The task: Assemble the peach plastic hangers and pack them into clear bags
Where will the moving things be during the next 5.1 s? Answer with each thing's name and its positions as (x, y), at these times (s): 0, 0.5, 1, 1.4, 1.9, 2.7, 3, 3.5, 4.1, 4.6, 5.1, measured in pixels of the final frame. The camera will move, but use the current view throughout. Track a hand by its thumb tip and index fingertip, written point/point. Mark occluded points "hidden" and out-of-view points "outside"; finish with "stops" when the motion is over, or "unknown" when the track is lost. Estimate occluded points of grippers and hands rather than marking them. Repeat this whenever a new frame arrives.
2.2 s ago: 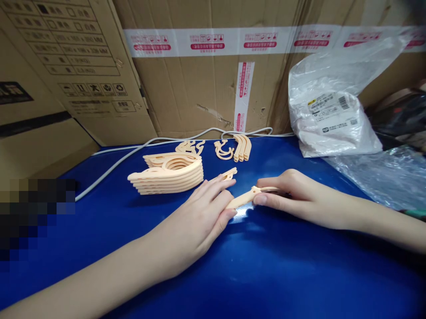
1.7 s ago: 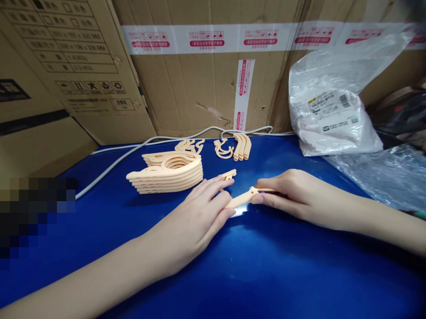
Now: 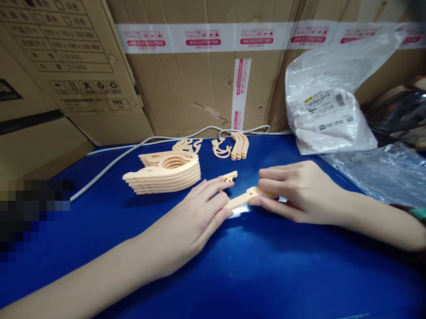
peach folding hanger: (232, 198) (231, 195) (231, 196) (232, 195) (232, 196) (232, 197) (233, 197) (234, 200) (229, 223) (226, 219) (224, 219)
small peach hanger clip piece: (265, 192) (267, 187) (264, 189) (262, 188) hidden hidden hidden (266, 197) (294, 238) (284, 229) (258, 202)
left hand: (230, 210)/(236, 210) (230, 208)/(235, 208) (231, 209)/(235, 209) (230, 209)/(235, 210) (230, 209)/(237, 208) (231, 210)/(237, 210) (231, 211)/(242, 202) (230, 212)/(243, 199) (230, 210)/(242, 203) (230, 208)/(234, 186) (228, 207)/(232, 185)
right hand: (254, 199)/(270, 203) (248, 197)/(279, 200) (248, 196)/(270, 209) (251, 195)/(271, 202) (253, 195)/(269, 200) (255, 197)/(268, 200) (254, 199)/(268, 199) (254, 202)/(273, 201) (279, 251)/(304, 244) (262, 239)/(274, 237) (249, 233)/(261, 207)

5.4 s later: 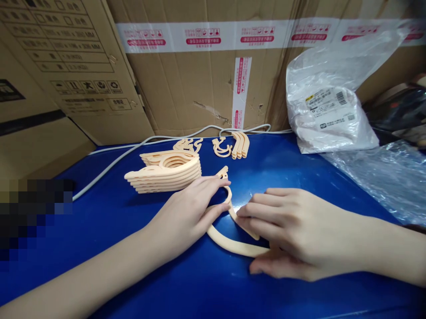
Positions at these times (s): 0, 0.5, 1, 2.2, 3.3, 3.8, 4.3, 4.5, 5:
peach folding hanger: (223, 222) (223, 221) (226, 215) (226, 206) (247, 213) (242, 210) (238, 208) (219, 173) (162, 152)
small peach hanger clip piece: (245, 225) (226, 229) (237, 222) (242, 203) (227, 208) (225, 217) (221, 215) (198, 184) (142, 157)
left hand: (226, 203)/(231, 186) (226, 203)/(232, 187) (227, 206)/(233, 189) (230, 210)/(237, 197) (231, 221)/(238, 189) (244, 240)/(233, 179) (234, 231)/(234, 178) (214, 197)/(211, 143) (157, 162)/(162, 136)
right hand: (250, 267)/(245, 234) (251, 264)/(238, 249) (255, 237)/(241, 231) (248, 214)/(240, 205) (254, 224)/(241, 194) (256, 243)/(239, 197) (262, 164)/(250, 168) (256, 174)/(247, 173) (245, 208)/(235, 189)

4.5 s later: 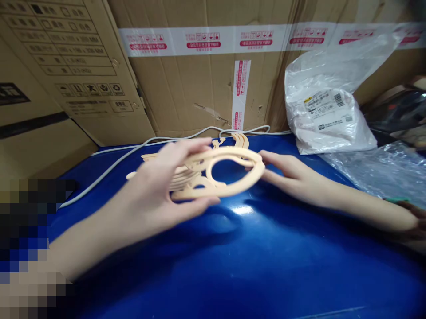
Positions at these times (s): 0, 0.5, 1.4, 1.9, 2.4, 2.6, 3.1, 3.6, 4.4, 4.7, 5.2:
peach folding hanger: (218, 173) (165, 153) (166, 159) stops
small peach hanger clip piece: (198, 183) (144, 157) hidden hidden hidden hidden hidden hidden hidden hidden hidden
left hand: (213, 196)/(210, 144) (159, 162)/(163, 138) (164, 169)/(167, 149) (164, 169)/(166, 148) (154, 145)/(159, 132) (134, 123)/(146, 122) (133, 123)/(147, 122) (152, 129)/(162, 127) (222, 213)/(231, 196) stops
right hand: (253, 174)/(245, 173) (243, 207)/(234, 188) (244, 207)/(234, 188) unknown

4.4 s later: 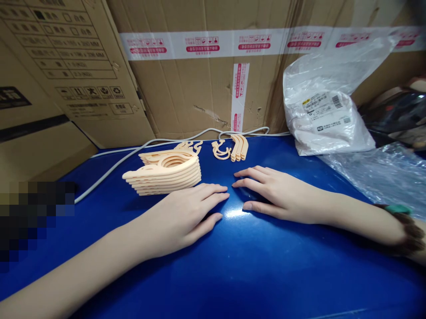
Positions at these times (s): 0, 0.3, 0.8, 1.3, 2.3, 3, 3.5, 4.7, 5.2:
peach hanger hook: (222, 155) (222, 155) (219, 154) (219, 176) (222, 195) stops
curved peach hanger arm: hidden hidden hidden hidden hidden hidden (244, 145) (248, 143) (240, 182)
curved peach hanger arm: hidden hidden hidden hidden hidden hidden hidden (253, 142) (240, 175)
left hand: (221, 215)/(230, 198) (221, 214)/(230, 197) (220, 215)/(229, 198) (218, 210)/(222, 209) (217, 212)/(227, 203) (216, 213)/(227, 203) (216, 213)/(227, 202) (216, 214)/(227, 203) (213, 201)/(212, 201)
right hand: (244, 209)/(234, 188) (241, 205)/(234, 187) (225, 170)/(223, 163) (237, 198)/(233, 198) (256, 139)/(258, 149) (227, 145)/(247, 134) (227, 144)/(246, 136) (238, 138)/(245, 137) (245, 190)/(246, 190)

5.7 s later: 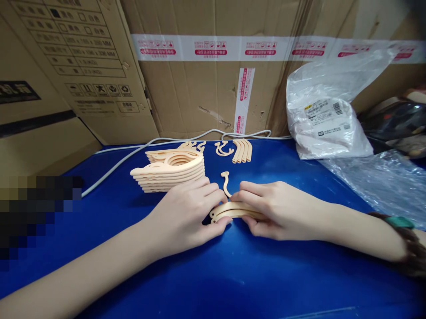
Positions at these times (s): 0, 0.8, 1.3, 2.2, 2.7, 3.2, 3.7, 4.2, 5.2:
peach hanger hook: (227, 188) (233, 186) (229, 172) (234, 170) (235, 168) (239, 161) (240, 163) (241, 164) (241, 167)
curved peach hanger arm: (241, 214) (249, 214) (251, 214) (253, 214) (253, 212) (252, 212) (255, 218) (238, 218) (219, 198)
curved peach hanger arm: (241, 206) (249, 206) (250, 206) (251, 206) (252, 205) (251, 204) (246, 199) stops
left hand: (227, 215)/(221, 212) (230, 213)/(220, 210) (232, 213)/(226, 207) (231, 216)/(228, 210) (231, 216)/(226, 213) (231, 214)/(227, 215) (232, 214)/(225, 217) (226, 179)/(226, 189) (226, 202)/(212, 211)
right hand: (247, 218)/(238, 211) (235, 177)/(232, 179) (238, 180)/(241, 181) (239, 181)/(243, 186) (238, 179)/(243, 185) (241, 169)/(244, 177) (243, 174)/(243, 173) (244, 175)/(243, 170) (243, 171)/(234, 157)

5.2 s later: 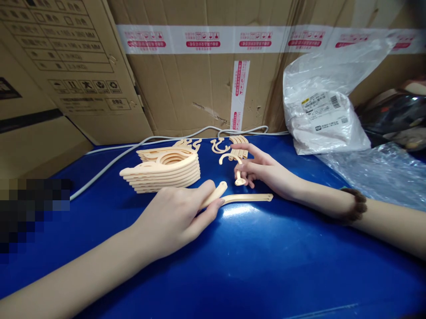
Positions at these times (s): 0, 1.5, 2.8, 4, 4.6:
curved peach hanger arm: (210, 198) (209, 196) (216, 194) (220, 192) (221, 192)
left hand: (218, 202)/(204, 213) (214, 198)/(208, 206) (217, 198)/(214, 202) (219, 198)/(220, 193) (222, 198)/(220, 194)
right hand: (236, 169)/(228, 155) (234, 175)/(233, 171) (235, 176)/(228, 172) stops

